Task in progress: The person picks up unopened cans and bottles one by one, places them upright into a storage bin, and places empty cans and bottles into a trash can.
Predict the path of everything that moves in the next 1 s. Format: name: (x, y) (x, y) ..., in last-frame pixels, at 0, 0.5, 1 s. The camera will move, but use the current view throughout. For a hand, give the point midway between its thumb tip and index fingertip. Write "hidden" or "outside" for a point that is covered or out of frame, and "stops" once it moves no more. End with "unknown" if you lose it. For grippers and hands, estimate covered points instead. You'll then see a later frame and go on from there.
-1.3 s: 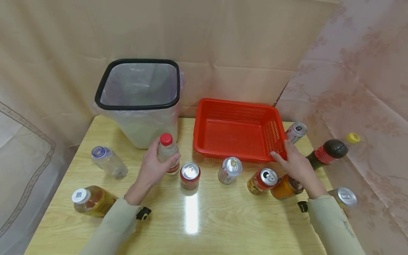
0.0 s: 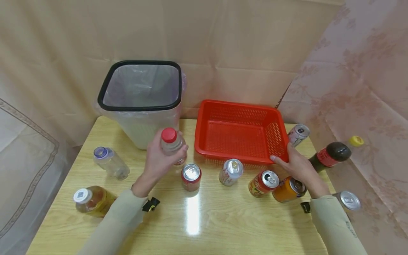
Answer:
clear water bottle with red cap: (172, 146) (197, 124) (218, 106)
left hand: (182, 139) (208, 116) (229, 99)

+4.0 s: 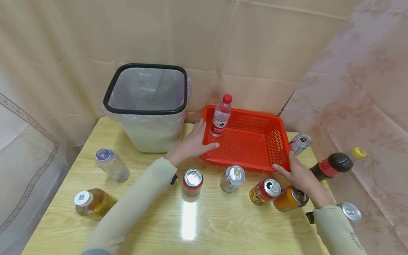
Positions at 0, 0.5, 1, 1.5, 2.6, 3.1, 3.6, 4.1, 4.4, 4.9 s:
left hand: (214, 131) (208, 142) (207, 145) (204, 143) (169, 156) (166, 160) (167, 161) unknown
right hand: (279, 158) (278, 160) (279, 158) (286, 149) (206, 170) (190, 174) (186, 177) (188, 177) (188, 177) (193, 178)

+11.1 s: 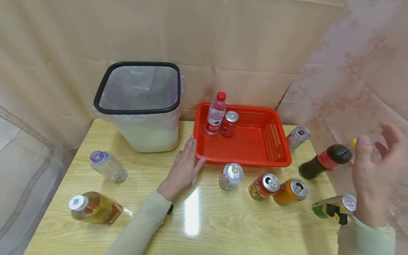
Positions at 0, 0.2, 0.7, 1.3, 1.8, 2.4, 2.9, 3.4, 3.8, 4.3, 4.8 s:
cola bottle with yellow cap: (328, 159) (328, 159) (328, 159) (327, 160) (327, 161) (335, 159) (346, 155) (337, 144) (330, 134) (300, 115) (277, 108)
right hand: (374, 130) (380, 138) (361, 144) (340, 145) (338, 146) (346, 143) (355, 139) unknown

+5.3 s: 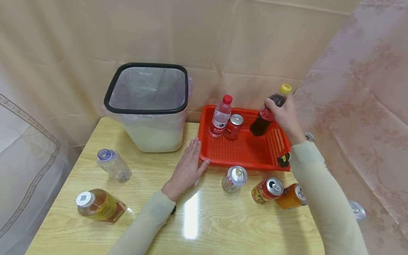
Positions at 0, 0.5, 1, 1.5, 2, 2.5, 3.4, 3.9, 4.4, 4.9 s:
cola bottle with yellow cap: (270, 111) (258, 117) (255, 119) stops
right hand: (271, 97) (258, 104) (254, 106) (254, 106) (261, 104) (272, 99) (318, 100) (322, 111) (308, 123) (296, 132)

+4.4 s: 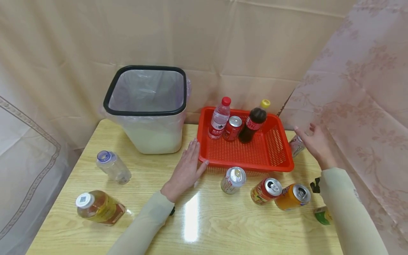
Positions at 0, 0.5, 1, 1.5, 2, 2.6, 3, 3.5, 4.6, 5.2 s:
slim pale pink can: (297, 145) (299, 143) (298, 143) (300, 142) (305, 138) (305, 122) (284, 125) (269, 129) (264, 132) (265, 132)
right hand: (306, 124) (295, 133) (298, 136) (300, 136) (309, 127) (311, 115) (287, 119) (267, 124) (262, 124) (270, 119)

